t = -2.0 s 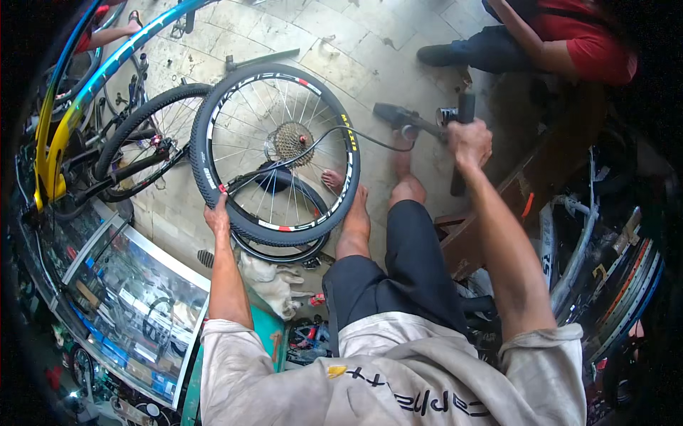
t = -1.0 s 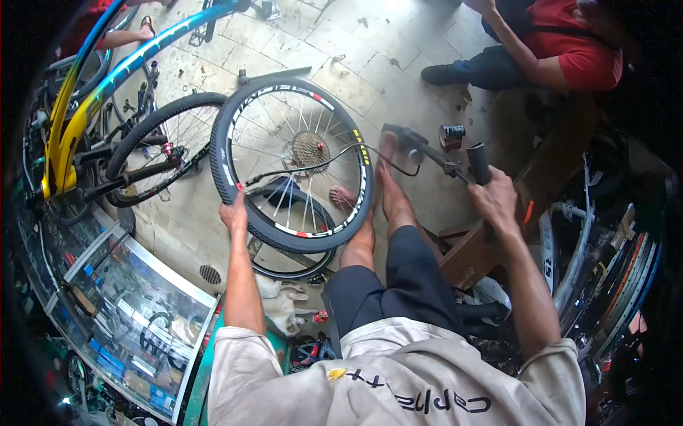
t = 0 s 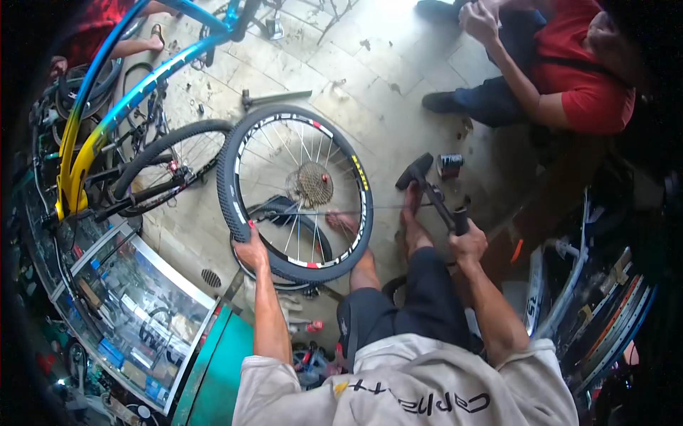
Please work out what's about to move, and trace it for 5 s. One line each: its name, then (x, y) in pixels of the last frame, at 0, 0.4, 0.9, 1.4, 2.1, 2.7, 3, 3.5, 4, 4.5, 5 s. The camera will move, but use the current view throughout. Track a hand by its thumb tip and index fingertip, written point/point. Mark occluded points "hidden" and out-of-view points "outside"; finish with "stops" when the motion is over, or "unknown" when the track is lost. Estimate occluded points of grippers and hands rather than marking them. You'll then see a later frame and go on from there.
bicycle wheel with Maxxis tire and cassette: (296, 194) (298, 190) (303, 188) (309, 184) (308, 189) (313, 185) (315, 178) (313, 187) (300, 188) (320, 179) (312, 194)
black floor pump with hose: (435, 199) (446, 228) (446, 221) (448, 197) (460, 226) (463, 228) (437, 213) (417, 225) (427, 227) (436, 230) (443, 206)
left hand: (252, 223)/(240, 236) (264, 214)/(247, 221) (270, 210)/(248, 213) (258, 200)/(235, 202) (262, 210)/(243, 202) (284, 219)/(260, 214) (302, 210)/(265, 198) (335, 207)/(297, 205) (335, 204)/(293, 204) (347, 207)/(315, 203) (345, 216)/(308, 219)
right hand: (454, 231)/(459, 223) (480, 288)/(483, 270) (466, 243)/(473, 234) (434, 207)/(446, 210) (450, 236)/(460, 233) (457, 246)/(462, 235) (453, 221)/(459, 218) (413, 165)/(419, 153) (374, 178)/(380, 166) (420, 191)/(425, 183) (453, 201)/(458, 199)

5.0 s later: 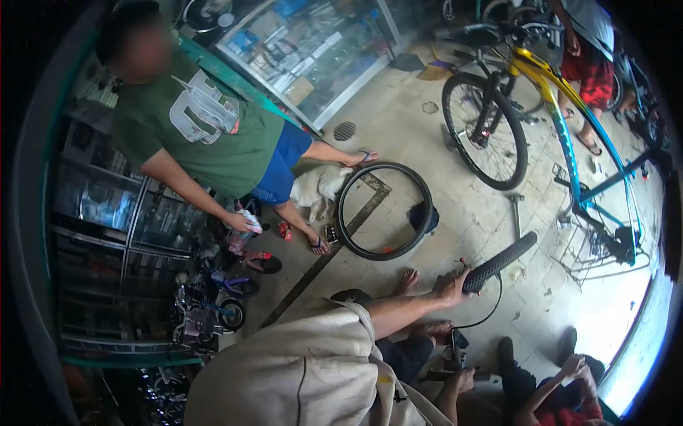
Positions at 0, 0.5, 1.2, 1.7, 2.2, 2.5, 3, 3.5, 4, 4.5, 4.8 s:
bicycle wheel with Maxxis tire and cassette: (489, 268) (474, 268) (481, 260) (467, 270) (461, 273) (463, 269) (480, 269) (484, 259) (484, 254) (481, 247) (483, 247)
black floor pump with hose: (456, 360) (460, 374) (461, 364) (467, 366) (462, 362) (461, 359) (473, 374) (468, 360) (466, 358) (474, 367) (469, 359)
left hand: (469, 291)/(469, 263) (475, 245)/(456, 244) (477, 218)/(464, 220) (489, 243)/(471, 245) (476, 251)/(462, 248) (478, 246)/(465, 239) (476, 267)/(476, 245) (468, 251)/(467, 236) (470, 242)/(472, 223) (474, 226)/(476, 204) (473, 227)/(478, 203)
right hand: (462, 367)/(461, 370) (454, 396)/(447, 404) (463, 370)/(455, 376) (442, 392)/(450, 399) (462, 374)/(457, 385) (465, 367)/(458, 375) (449, 396)/(450, 399) (463, 372)/(456, 379) (466, 365)/(459, 371) (465, 378)/(462, 383) (463, 369)/(457, 375)

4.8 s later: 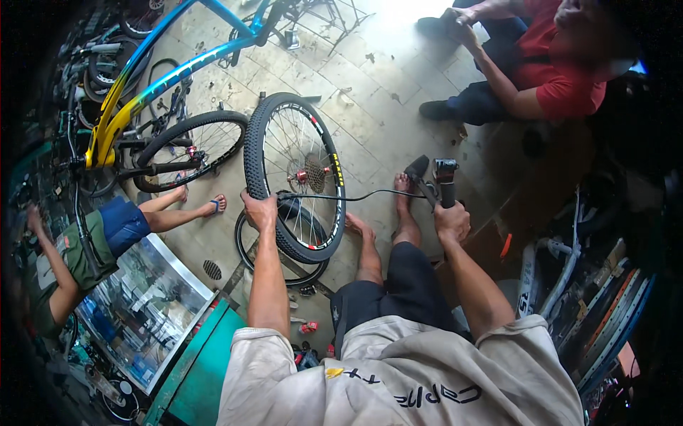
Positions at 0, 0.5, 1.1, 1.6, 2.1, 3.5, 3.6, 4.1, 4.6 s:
bicycle wheel with Maxxis tire and cassette: (295, 178) (293, 184) (296, 182) (295, 183) (300, 191) (303, 188) (303, 187) (304, 181) (309, 182)
black floor pump with hose: (429, 193) (430, 193) (435, 198) (431, 192) (436, 206) (459, 217) (454, 210) (436, 201) (426, 193)
left hand: (271, 195)/(246, 190) (268, 205)/(246, 201) (271, 200)/(248, 201) (270, 202)/(249, 201) (283, 224)/(262, 225) (266, 211)/(261, 202) (259, 203)/(260, 209) (243, 196)/(249, 201) (300, 230)/(264, 220)
right hand: (440, 203)/(448, 207) (435, 206)/(443, 206) (441, 215)/(452, 209) (434, 197)/(445, 198) (447, 237)/(455, 228) (436, 269)/(450, 253) (433, 251)/(445, 236) (426, 224)/(435, 219) (423, 212)/(430, 205)

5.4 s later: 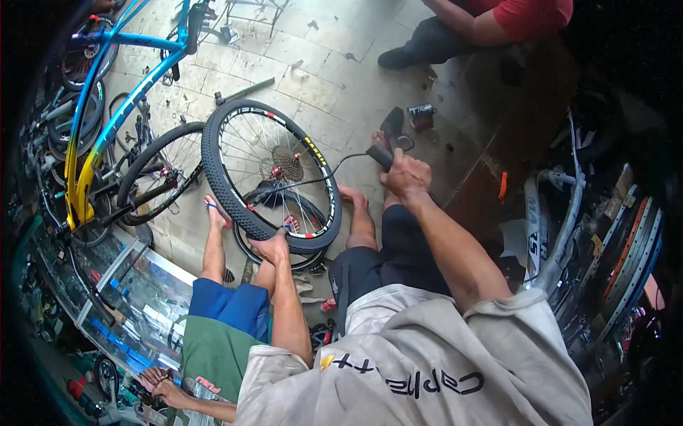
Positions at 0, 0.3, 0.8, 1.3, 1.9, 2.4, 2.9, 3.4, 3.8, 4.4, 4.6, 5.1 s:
bicycle wheel with Maxxis tire and cassette: (272, 175) (271, 174) (280, 181) (275, 169) (281, 160) (282, 164) (283, 159) (276, 158) (271, 160) stops
black floor pump with hose: (392, 150) (401, 147) (410, 163) (408, 150) (404, 149) (410, 157) (405, 148) (402, 147) (417, 155) stops
left hand: (281, 227)/(248, 232) (283, 224)/(251, 229) (271, 209)/(232, 213) (295, 231)/(262, 239) (289, 216)/(250, 218) (270, 197)/(229, 193) (293, 220)/(256, 220) (244, 206)/(240, 201) (232, 205)/(231, 202) (241, 224)/(238, 224) (241, 225)/(238, 227) (229, 220)/(237, 219)
right hand: (387, 170)/(398, 162) (403, 166)/(412, 155) (424, 206)/(432, 191) (410, 183)/(419, 174) (402, 166)/(408, 155) (419, 201)/(428, 180) (410, 176)/(414, 166) (401, 172)/(407, 159) (291, 130)/(298, 114) (270, 104)/(276, 102) (270, 110)/(275, 106) (329, 142)/(331, 139)

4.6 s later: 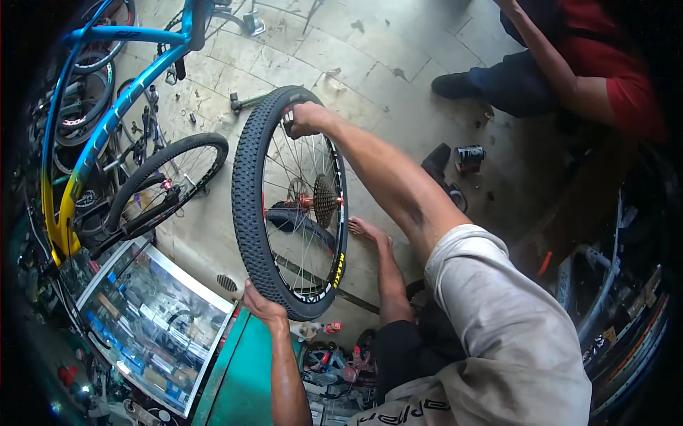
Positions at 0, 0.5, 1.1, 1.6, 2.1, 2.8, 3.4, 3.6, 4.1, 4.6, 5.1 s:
bicycle wheel with Maxxis tire and cassette: (290, 202) (287, 202) (255, 244) (235, 311) (257, 307) (266, 302) (280, 322) (278, 323) (268, 323) (258, 326) (253, 326)
left hand: (251, 284)/(247, 279) (237, 279)/(246, 271) (239, 315)/(196, 303) (189, 410)/(179, 401) (198, 398)/(192, 393) (189, 380)/(194, 376) (187, 361)/(192, 358) (184, 361)/(188, 359) (183, 361)/(185, 359) stops
right hand: (296, 135)/(303, 130) (363, 179)/(366, 175) (346, 183)/(359, 177) (333, 213)/(322, 227) (336, 213)/(329, 226) (335, 217)/(330, 228) (356, 204)/(353, 211) (357, 203)/(352, 208) (372, 188)/(366, 199) (368, 204)/(363, 218) (365, 203)/(361, 215)

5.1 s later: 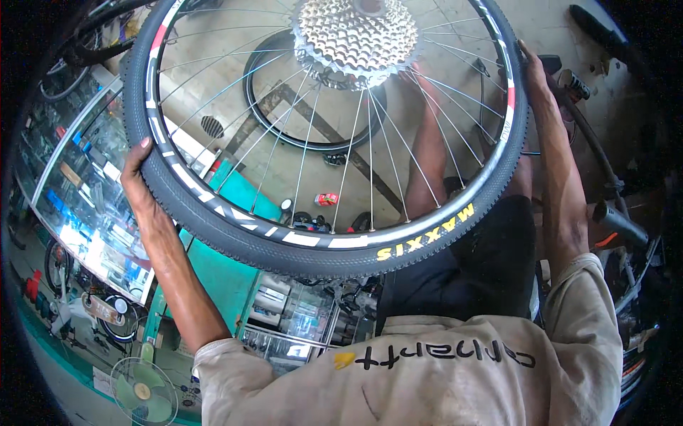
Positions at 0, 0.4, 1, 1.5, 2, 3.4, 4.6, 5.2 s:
bicycle wheel with Maxxis tire and cassette: (327, 91) (303, 72) (321, 58) (318, 49) (308, 34) (313, 33) (314, 32) (320, 30)
left hand: (146, 140)/(156, 136) (175, 177)/(164, 158) (254, 138)/(221, 133) (214, 104)/(219, 99) (206, 66)/(202, 69) (211, 43)/(202, 50) (223, 31)/(210, 45) (221, 40)/(211, 52)
right hand: (518, 41)/(501, 51) (473, 30)/(477, 33) (486, 169)/(489, 157) (566, 238)/(569, 225) (579, 282)/(589, 290) (630, 194)/(625, 196) (632, 170)/(628, 177) (626, 194)/(621, 197)

